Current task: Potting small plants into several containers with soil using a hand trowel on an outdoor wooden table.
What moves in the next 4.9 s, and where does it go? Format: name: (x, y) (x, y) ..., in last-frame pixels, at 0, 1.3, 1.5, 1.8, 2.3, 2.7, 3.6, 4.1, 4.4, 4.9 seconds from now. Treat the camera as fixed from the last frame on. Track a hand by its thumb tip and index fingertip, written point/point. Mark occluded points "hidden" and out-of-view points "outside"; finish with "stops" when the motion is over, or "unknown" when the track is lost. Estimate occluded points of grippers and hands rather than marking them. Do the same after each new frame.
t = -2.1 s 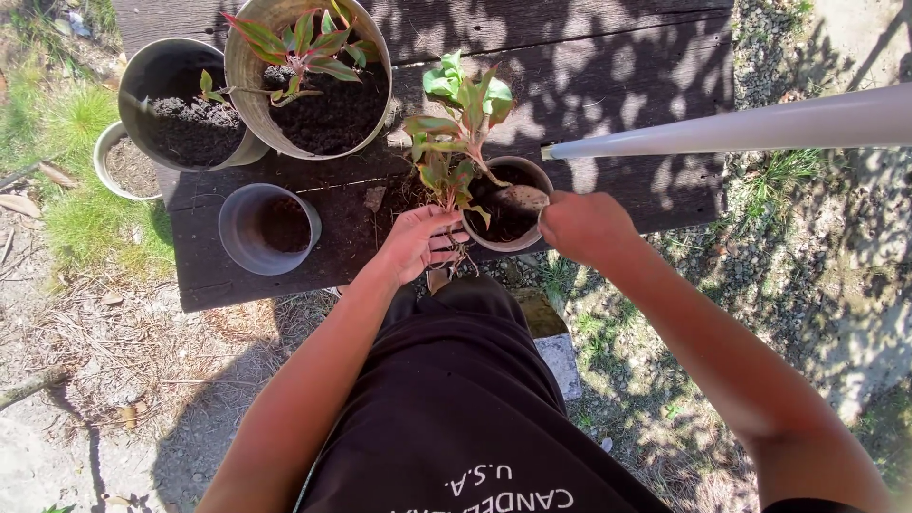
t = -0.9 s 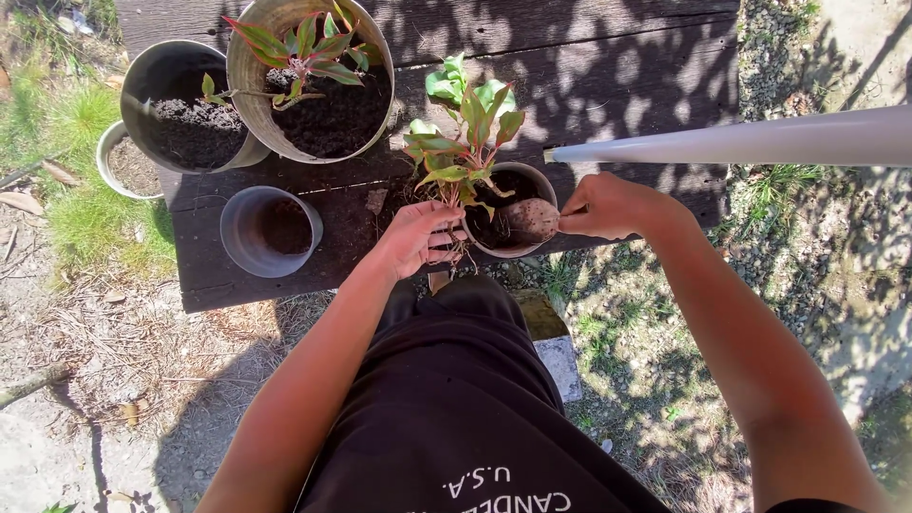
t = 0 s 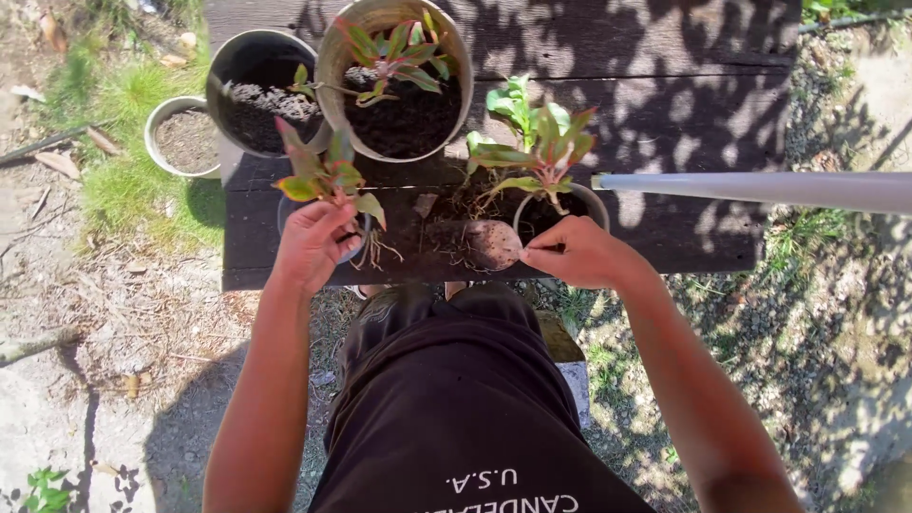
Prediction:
metal hand trowel with wooden handle: (496, 245) (541, 225) (555, 239) (560, 238) (558, 248) (556, 243) stops
small red-green plant cutting: (331, 180) (487, 239) (499, 245) (503, 246) (501, 237) (508, 225) (507, 220) (518, 219) stops
left hand: (350, 211)/(349, 214) (486, 234)/(495, 219) (493, 237)/(507, 222) (486, 231)/(508, 222) (489, 224)/(499, 218) (492, 218)/(498, 211) (491, 226)/(492, 216) (498, 224)/(502, 215) (499, 220)/(505, 212) (503, 218)/(509, 207)
right hand: (528, 257)/(526, 259) (565, 271)/(568, 262) (581, 283)/(585, 276) (590, 294)/(593, 281) (588, 296)/(588, 287) (592, 291)/(583, 287) (572, 298)/(572, 284) (568, 307)/(569, 296) (555, 289)/(564, 285) (570, 290)/(577, 283)

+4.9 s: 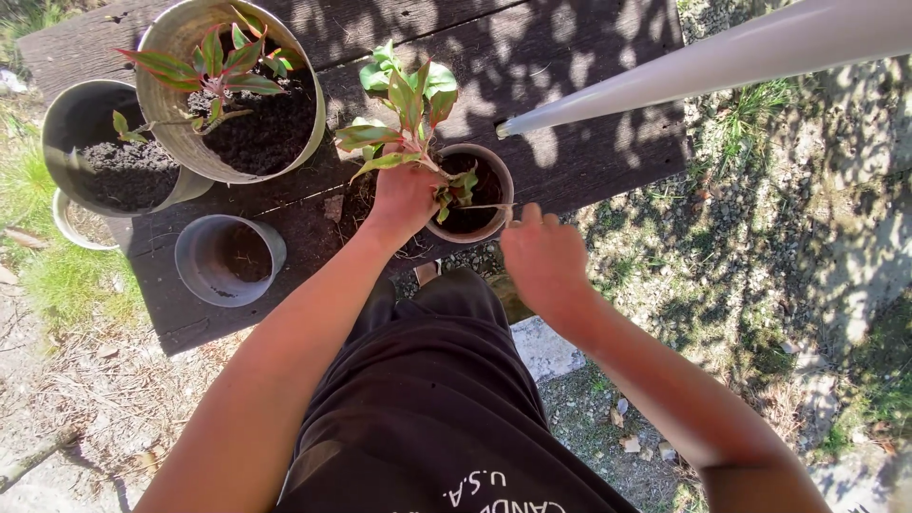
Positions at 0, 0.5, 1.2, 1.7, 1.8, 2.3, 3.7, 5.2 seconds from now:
metal hand trowel with wooden handle: (490, 207) (499, 197) (478, 212) (496, 205) (496, 206) (498, 194) (494, 182) (488, 190)
left hand: (441, 193)/(443, 180) (448, 182)/(436, 165) (439, 186)/(436, 176) (444, 188)/(437, 177) (443, 192)/(438, 180) (441, 190)/(441, 182) (443, 183)/(444, 176) (426, 171)/(427, 167)
right hand: (524, 246)/(529, 236) (527, 244)/(529, 235) (515, 257)/(505, 237) (537, 248)/(542, 241) (539, 250)/(540, 240) (542, 247)/(538, 230) (526, 232)/(529, 222) (537, 227)/(525, 207)

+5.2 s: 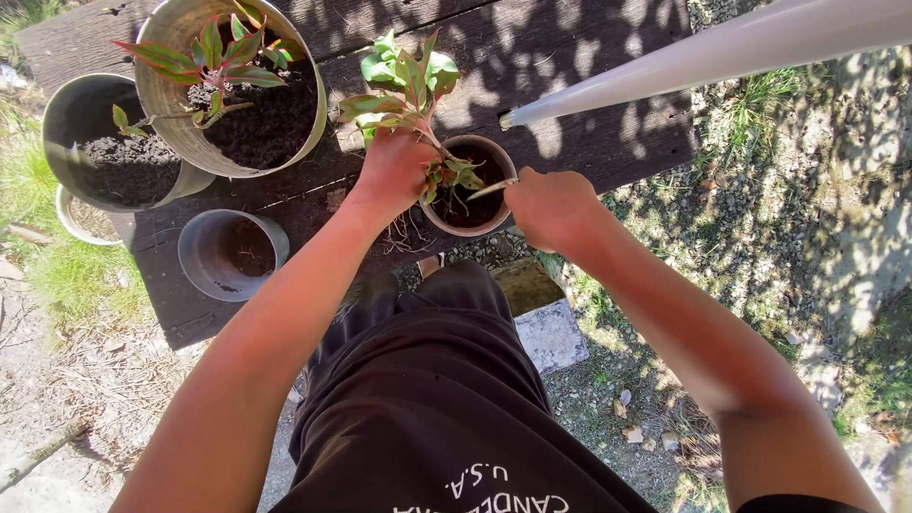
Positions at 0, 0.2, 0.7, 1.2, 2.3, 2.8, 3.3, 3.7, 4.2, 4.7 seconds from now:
metal hand trowel with wooden handle: (493, 188) (501, 198) (502, 187) (497, 189) (492, 197) (498, 186) (559, 200) (549, 194) (331, 231) (316, 249)
small red-green plant cutting: (450, 175) (459, 175) (465, 185) (464, 177) (463, 178) (457, 185) (477, 181) stops
small grey plastic pot: (232, 255) (232, 255) (232, 255) (232, 255) (232, 255) (232, 255) (232, 255) (232, 255) (232, 255) (231, 281)
left hand: (431, 170)/(431, 167) (436, 180)/(439, 173) (445, 190)/(451, 180) (445, 178)/(439, 172) (446, 184)/(436, 174) (440, 206)/(441, 174) (424, 217)/(423, 196) (354, 254)/(356, 243) (267, 257)/(230, 229) (271, 280)/(261, 237)
right hand: (543, 225)/(530, 205) (545, 228)/(543, 223) (555, 234)/(548, 223) (551, 225)/(546, 213) (540, 239)/(520, 231) (536, 240)/(534, 228) (580, 245)/(573, 246) (561, 240)/(568, 254) (341, 267)/(352, 255) (313, 284)/(330, 280)

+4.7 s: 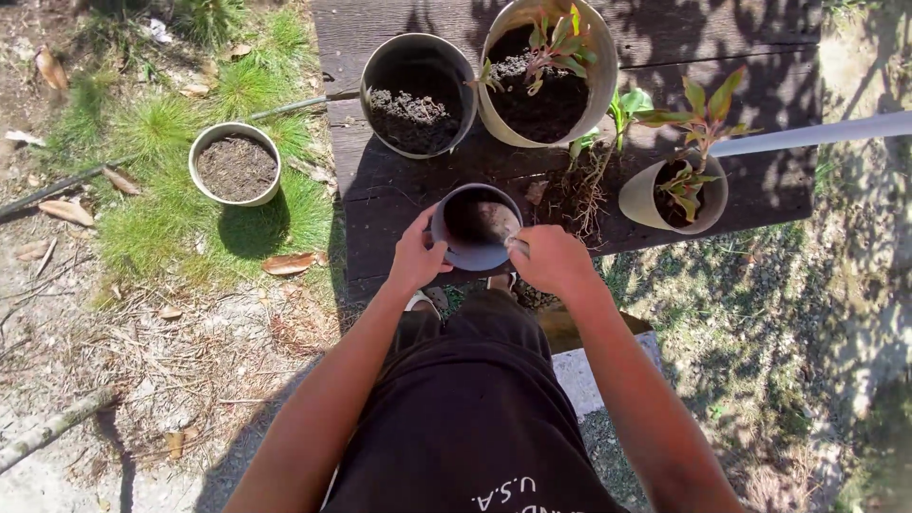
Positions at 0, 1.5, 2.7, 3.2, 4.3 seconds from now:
metal hand trowel with wooden handle: (496, 224) hidden (541, 191) stops
small red-green plant cutting: (684, 188) (684, 188) (677, 187) (690, 175) (748, 179)
small grey plastic pot: (476, 227) (559, 225) (733, 244) (727, 220) (715, 265)
left hand: (442, 244)/(441, 204) (495, 239)/(500, 216) (641, 226)/(639, 215) (639, 222)/(648, 204) (649, 228)/(658, 197)
right hand: (514, 249)/(519, 250) (573, 212)/(551, 207) (749, 251)/(737, 248) (730, 220)/(745, 224) (741, 287)/(680, 267)

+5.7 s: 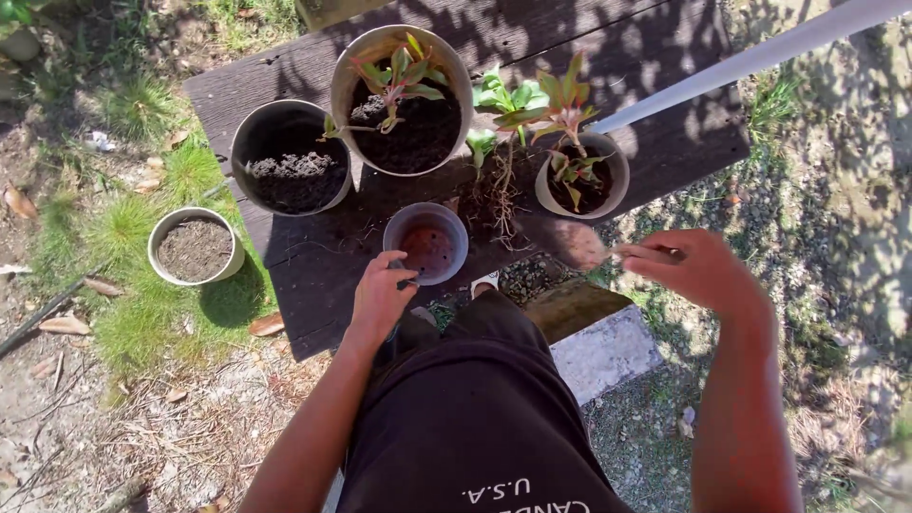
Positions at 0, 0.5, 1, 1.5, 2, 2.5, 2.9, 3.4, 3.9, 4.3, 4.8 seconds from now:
metal hand trowel with wooden handle: (579, 245) (623, 210) (659, 189) (683, 184) (722, 182) (766, 165) (762, 172) (749, 185) (657, 270) (489, 263) (391, 243)
small red-green plant cutting: (574, 171) (574, 171) (581, 182) (576, 183) (576, 185) (581, 188) (585, 184) (570, 192) (567, 185) stops
small grey plastic pot: (425, 244) (431, 239) (431, 239) (431, 239) (431, 239) (431, 239) (431, 239) (431, 239) (404, 247) (367, 257) (362, 260)
left hand: (414, 290)/(416, 276) (453, 270)/(438, 227) (552, 226)/(540, 197) (538, 226)/(539, 209) (540, 224)/(528, 191) (541, 229)/(529, 202) (537, 222)/(529, 189) (519, 208)/(511, 198) (391, 270)/(381, 243) (353, 286)/(342, 262) (352, 292)/(338, 267)
right hand: (627, 268)/(631, 259) (623, 229)/(639, 216) (618, 217)/(630, 210) (628, 221)/(639, 212) (641, 225)/(652, 207) (665, 220)/(679, 201) (654, 226)/(666, 209) (614, 238)/(615, 224) (653, 281)/(645, 276) (502, 282)/(496, 277) (454, 259)/(457, 256)

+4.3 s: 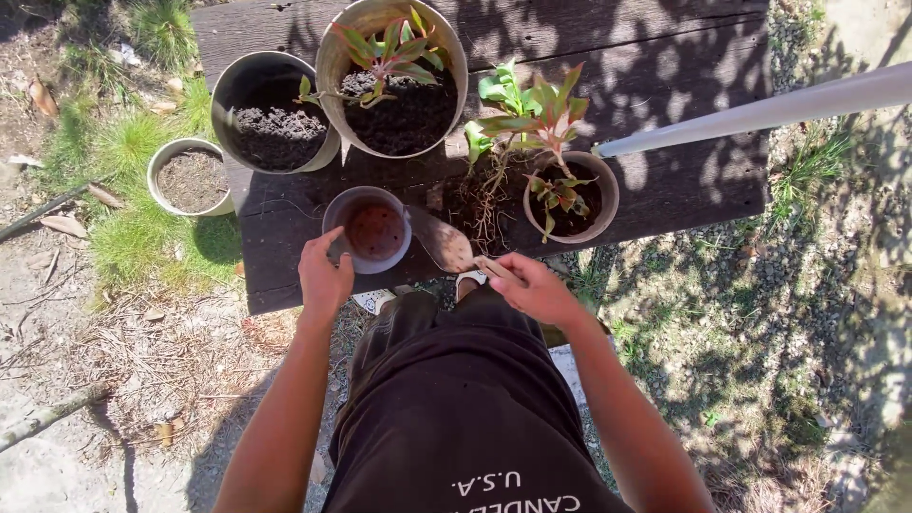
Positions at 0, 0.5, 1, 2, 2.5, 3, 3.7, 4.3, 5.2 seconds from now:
metal hand trowel with wooden handle: (452, 249) (394, 214) (415, 212) (447, 237) stops
beige pot with tall red-green plant: (571, 197) (571, 197) (571, 197) (601, 207) (619, 204) (600, 176) (612, 196) (623, 193) (623, 193)
small grey plastic pot: (366, 228) (361, 230) (360, 232) (347, 240) stops
broad-leaved green seedling: (510, 94) (510, 94) (510, 94) (510, 94) (510, 94) (510, 94) (510, 94) (510, 94) (513, 139)
small green seedling with long roots: (483, 165) (483, 165) (483, 165) (483, 165) (498, 147) (500, 141) (486, 169) stops
left hand: (348, 254)/(342, 227) (346, 259)/(337, 232) (355, 260)/(356, 237) (504, 212)/(498, 196) (501, 175)/(495, 169) (481, 165)/(487, 150) (475, 186)/(478, 174) (468, 228)/(462, 198) (456, 222)/(458, 207)
right hand: (494, 281)/(490, 274) (453, 248)/(457, 246) (461, 243)/(465, 223) (598, 262)/(578, 261) (607, 259)/(587, 259) (596, 223)/(574, 223) (616, 236)/(591, 237) (521, 196)/(526, 182) (501, 195)/(497, 194)

